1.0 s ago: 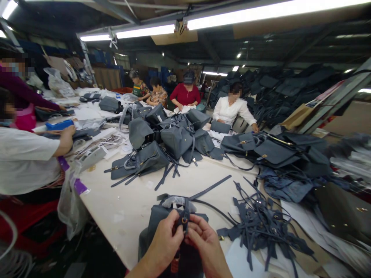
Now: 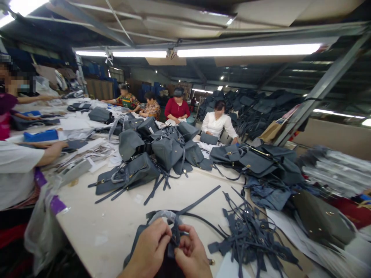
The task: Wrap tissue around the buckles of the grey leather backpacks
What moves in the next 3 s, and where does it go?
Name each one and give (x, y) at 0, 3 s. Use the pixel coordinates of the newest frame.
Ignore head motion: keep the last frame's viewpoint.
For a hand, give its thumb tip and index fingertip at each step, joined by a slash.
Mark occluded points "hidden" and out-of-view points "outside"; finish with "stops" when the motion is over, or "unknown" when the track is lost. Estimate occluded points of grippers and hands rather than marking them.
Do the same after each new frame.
right hand: (171, 251)/(178, 234) outside

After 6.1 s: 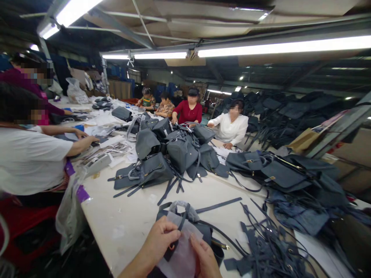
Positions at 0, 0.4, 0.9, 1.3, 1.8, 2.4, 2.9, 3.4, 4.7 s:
grey leather backpack: (183, 241) (185, 241) (185, 241) (183, 240) (179, 242) (180, 247) (184, 249) (185, 255) (182, 250)
white tissue sheet: (181, 249) (185, 243) (185, 246) (186, 244) (185, 242) (184, 254) (179, 256) (178, 259) (180, 260)
left hand: (180, 234)/(176, 245) (177, 237)/(179, 216) (182, 240)/(179, 243) (183, 241)/(180, 241) (193, 247)/(191, 240) (189, 238)/(186, 240) (181, 240)/(181, 240) (185, 235)/(182, 237) (190, 234)/(181, 240)
right hand: (190, 236)/(182, 234) (183, 240)/(186, 228) (192, 242)/(188, 234) (193, 242)/(188, 237) (188, 232)/(185, 229) (190, 237)/(189, 235) (181, 271)/(181, 257) (190, 251)/(188, 247) (188, 240)/(188, 242)

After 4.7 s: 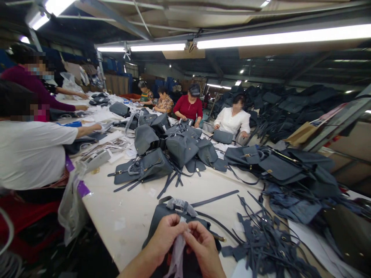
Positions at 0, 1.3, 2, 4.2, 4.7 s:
white tissue sheet: (178, 249) (180, 244) (178, 237) (179, 223) (177, 231)
left hand: (188, 224)/(179, 230) (184, 223)/(180, 224) (186, 223)/(181, 227) (181, 221)/(179, 224) (176, 230)/(179, 237)
right hand: (185, 230)/(186, 232) (181, 245)/(186, 242) (183, 224)/(184, 227) (216, 265)/(219, 277) (180, 226)/(185, 235)

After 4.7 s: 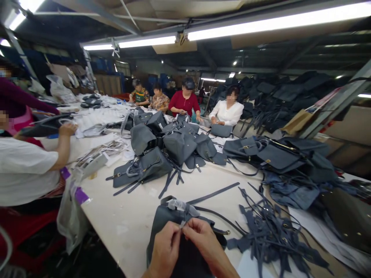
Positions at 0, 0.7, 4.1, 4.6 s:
white tissue sheet: (180, 232) (173, 247) hidden hidden
grey leather backpack: (145, 168) (145, 168) (177, 207) (177, 216)
left hand: (179, 231)/(182, 238) (179, 226)/(171, 224) (181, 245)/(186, 223) (170, 260)/(177, 254)
right hand: (183, 227)/(189, 236) (180, 227)/(183, 222) unknown

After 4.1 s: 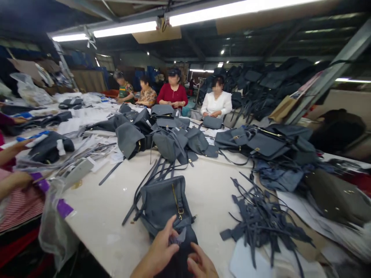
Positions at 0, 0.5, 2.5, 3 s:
grey leather backpack: (165, 212) (166, 219) hidden (176, 221)
left hand: (173, 250)/(178, 225) (164, 265)/(172, 257) unknown

